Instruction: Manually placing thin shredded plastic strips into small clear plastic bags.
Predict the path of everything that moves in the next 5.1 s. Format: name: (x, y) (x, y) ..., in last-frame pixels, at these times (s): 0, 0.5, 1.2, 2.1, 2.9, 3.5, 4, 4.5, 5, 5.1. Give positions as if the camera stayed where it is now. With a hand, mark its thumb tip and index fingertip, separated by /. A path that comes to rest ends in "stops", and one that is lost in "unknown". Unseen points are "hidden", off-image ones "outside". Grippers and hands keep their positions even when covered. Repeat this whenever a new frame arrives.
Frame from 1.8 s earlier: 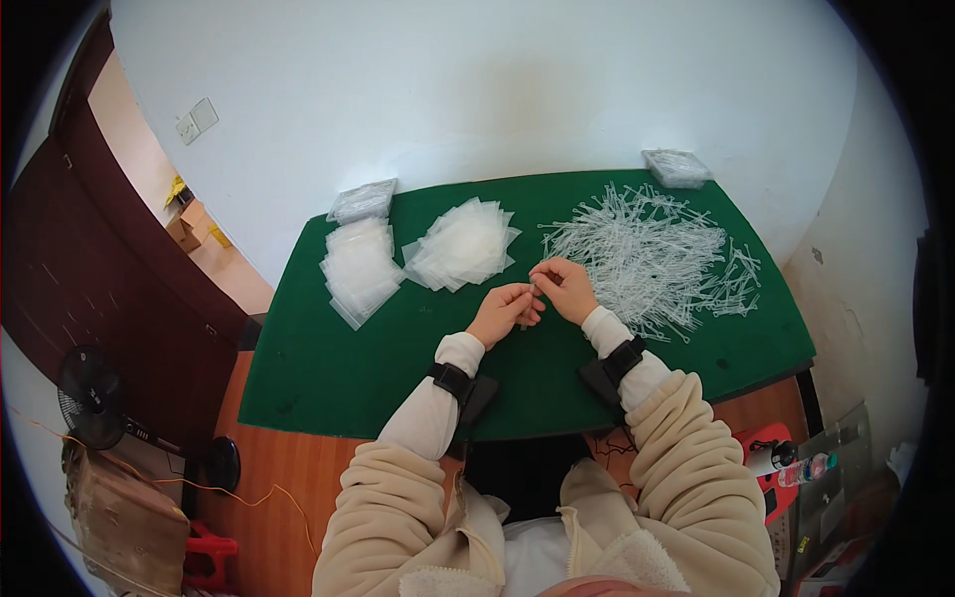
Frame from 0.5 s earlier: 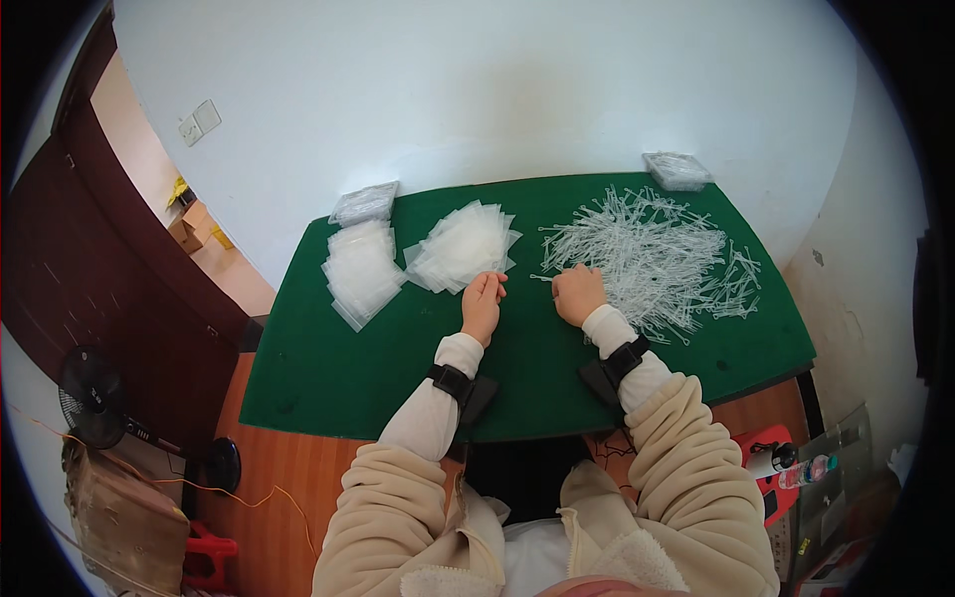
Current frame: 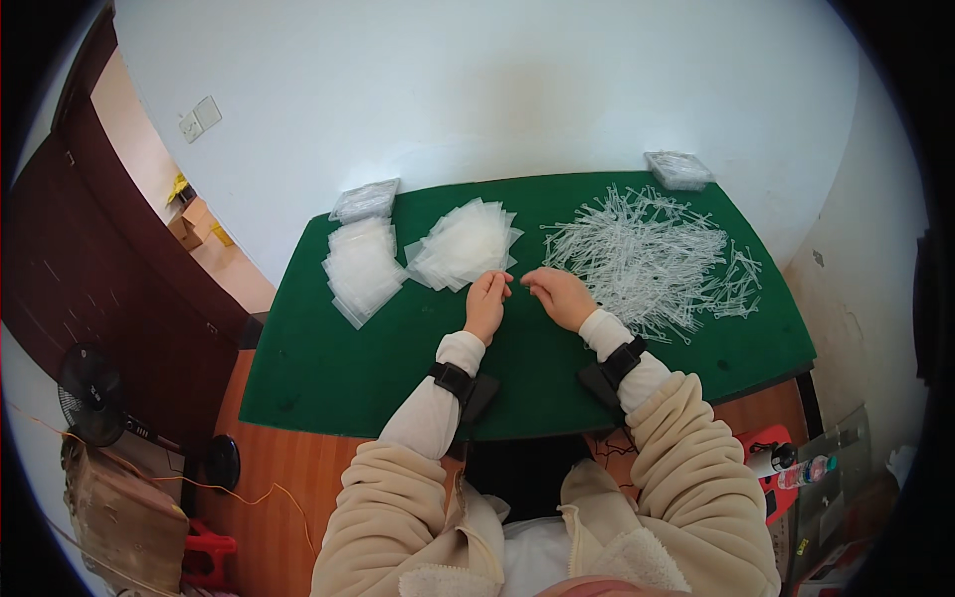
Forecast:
bunch of thin clear plastic strips: (498, 284) (503, 286) (522, 295) (503, 288) (492, 284) (510, 288) (528, 300) stops
left hand: (502, 275)/(511, 282) (516, 286)/(516, 289) (520, 289)/(531, 298) (508, 282)/(520, 289) (495, 273)/(507, 277) (511, 280)/(523, 287) (527, 291)/(539, 300) (532, 296)/(544, 302) stops
right hand: (532, 289)/(531, 283) (539, 283)/(541, 283) (535, 288)/(532, 283) (560, 270)/(563, 266) (557, 276)/(553, 275) (532, 298)/(528, 292) (538, 280)/(533, 265) (536, 285)/(530, 275) (555, 274)/(552, 264) (573, 269)/(571, 259)

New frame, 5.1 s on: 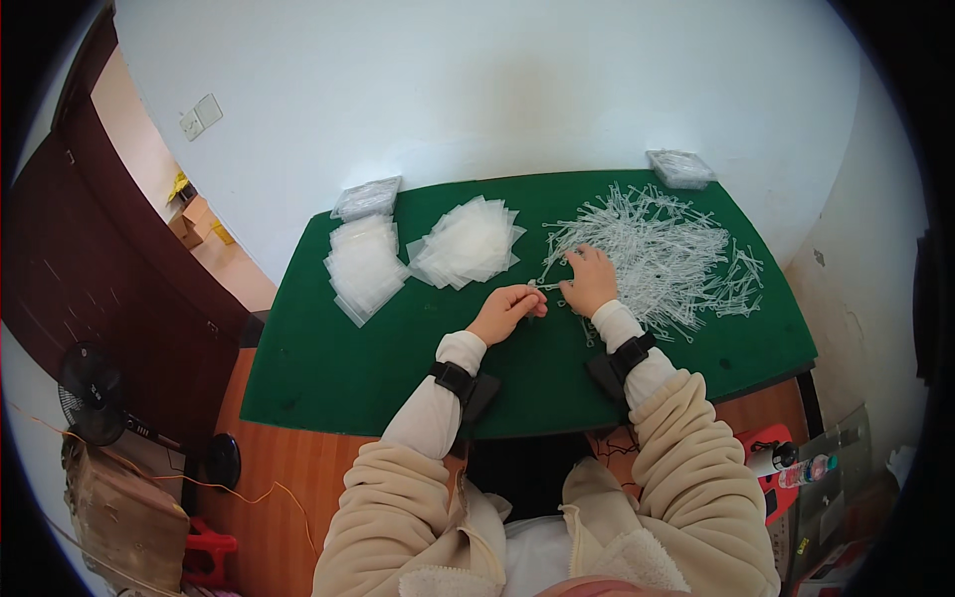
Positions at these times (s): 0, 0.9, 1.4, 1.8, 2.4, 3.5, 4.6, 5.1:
bunch of thin clear plastic strips: (530, 298) (515, 291) (531, 300) (529, 299) (531, 300) (509, 282) stops
left hand: (535, 300)/(543, 301) (516, 280)/(526, 283) (534, 294)/(545, 298) (534, 298)/(544, 300) (536, 302)/(544, 306) (507, 273)/(517, 271) (516, 280)/(523, 279) unknown
right hand: (573, 268)/(571, 257) (544, 277)/(539, 274) (539, 278)/(535, 274) (537, 284)/(530, 279) (559, 277)/(563, 265) (537, 281)/(540, 285) (533, 291)/(535, 284) (562, 287)/(560, 285)

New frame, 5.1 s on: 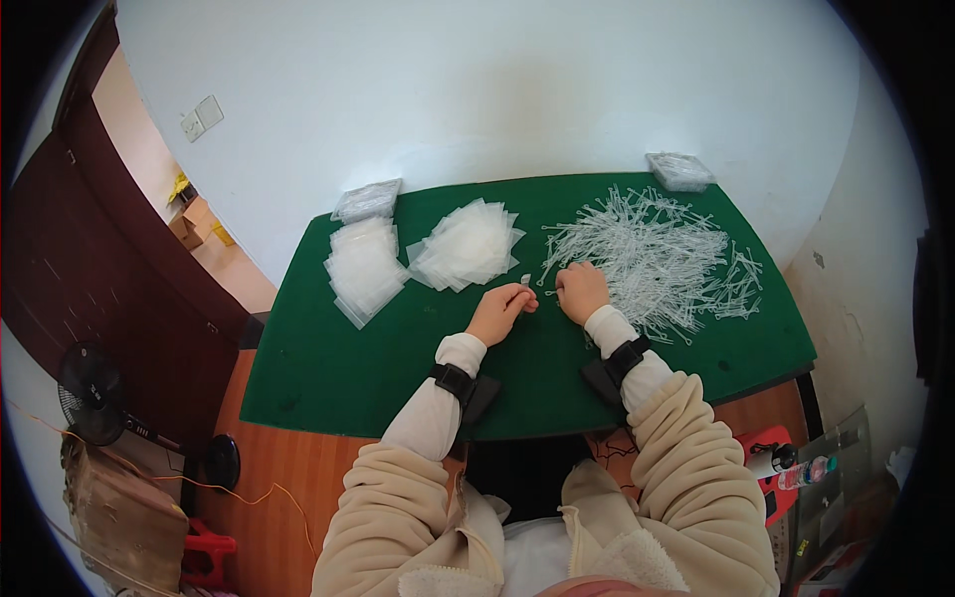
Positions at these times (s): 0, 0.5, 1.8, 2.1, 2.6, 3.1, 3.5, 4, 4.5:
bunch of thin clear plastic strips: (514, 286) (515, 288) (523, 292) (526, 298) (533, 304) (530, 297) stops
right hand: (562, 289)/(561, 287) (557, 283)/(557, 282) (536, 284)/(529, 272) (538, 280)/(534, 260) (537, 282)/(531, 274) (536, 285)/(531, 281) (539, 296)/(535, 284) (571, 293)/(568, 290) (551, 278)/(550, 275)

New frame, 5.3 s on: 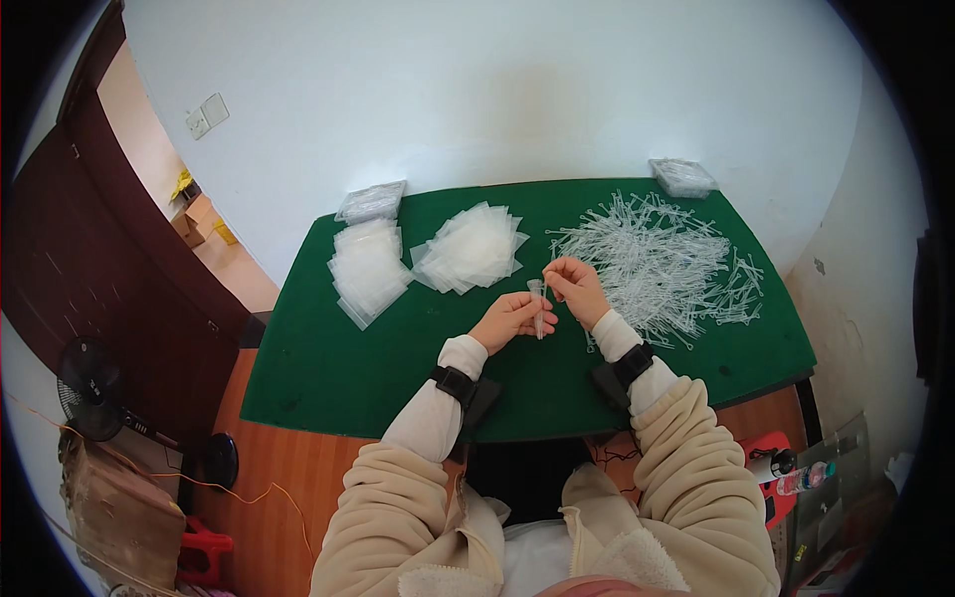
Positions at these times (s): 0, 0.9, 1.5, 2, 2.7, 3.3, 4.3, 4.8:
right hand: (548, 276)/(546, 275) (545, 290)/(539, 289) (561, 294)/(565, 283) (574, 295)/(573, 294) (559, 279)/(552, 270) (545, 284)/(541, 277) (545, 289)/(539, 284) (544, 294)/(539, 289)

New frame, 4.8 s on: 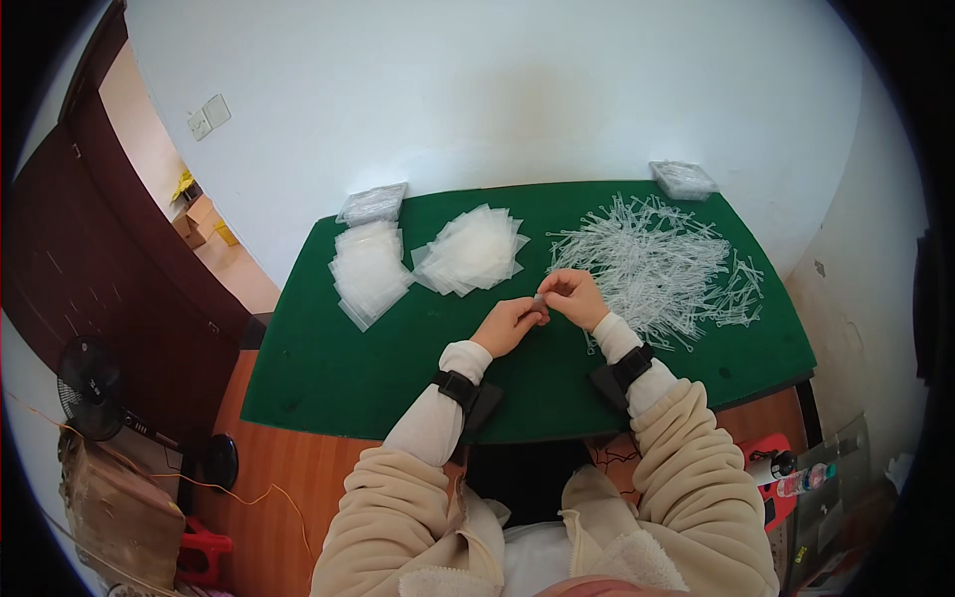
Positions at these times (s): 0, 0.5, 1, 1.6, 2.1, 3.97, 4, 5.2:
bunch of thin clear plastic strips: (537, 306) (531, 300) (531, 300) (506, 288) (524, 299) (467, 275) (457, 274) (477, 275)
left hand: (538, 316)/(544, 312) (532, 310)/(535, 309) (532, 310)/(535, 309) (510, 288)/(515, 287) (528, 301)/(533, 302) (469, 267)/(476, 268) (458, 266)/(465, 266) (481, 269)/(488, 269)
right hand: (545, 297)/(541, 291) (570, 304)/(572, 287) (578, 287)/(580, 287) (551, 287)/(549, 284) (539, 315)/(537, 308) (520, 295)/(523, 285) (512, 295)/(515, 282) (576, 337)/(566, 316)

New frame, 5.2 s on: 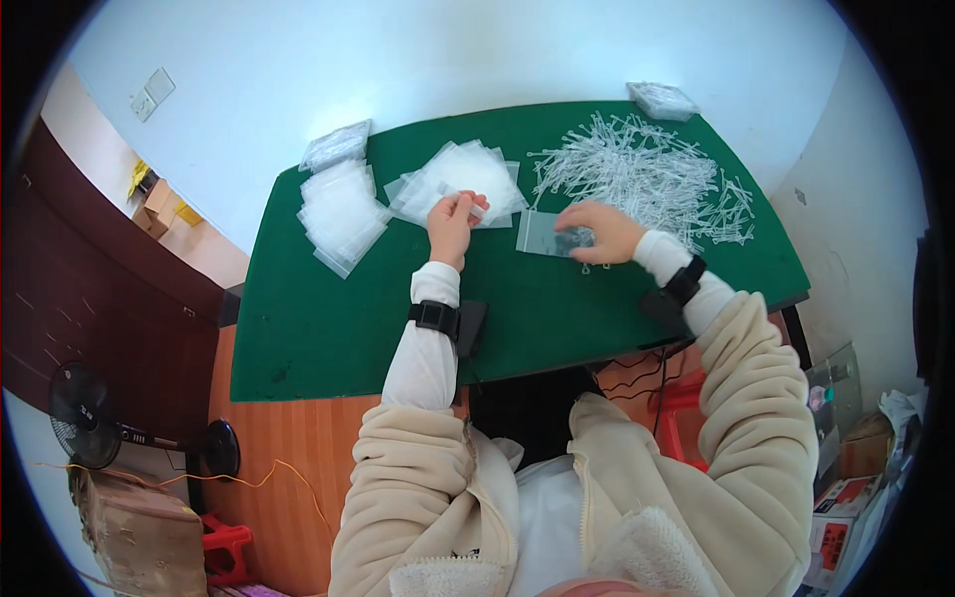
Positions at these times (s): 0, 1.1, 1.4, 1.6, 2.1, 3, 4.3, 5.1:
bunch of thin clear plastic strips: (461, 201) (492, 214) (539, 254) (537, 258) (536, 258) (513, 237) (521, 221) (512, 246)
small clear plastic bag: (552, 234) (515, 223) (544, 307) (543, 300) (533, 280) (514, 239) (520, 220) (513, 246)
left hand: (464, 195)/(472, 195) (492, 206)/(503, 207) (542, 245)/(549, 254) (541, 246)/(546, 253) (530, 252)/(524, 247) (495, 209)/(491, 213) (475, 203)/(491, 201) (494, 211)/(492, 225)
right hand: (574, 258)/(561, 236) (517, 238)/(522, 188) (528, 222)/(528, 218) (524, 228)/(529, 231) (528, 225)/(533, 227) (528, 220)/(533, 229) (527, 234)/(523, 222) (526, 224)/(534, 234)

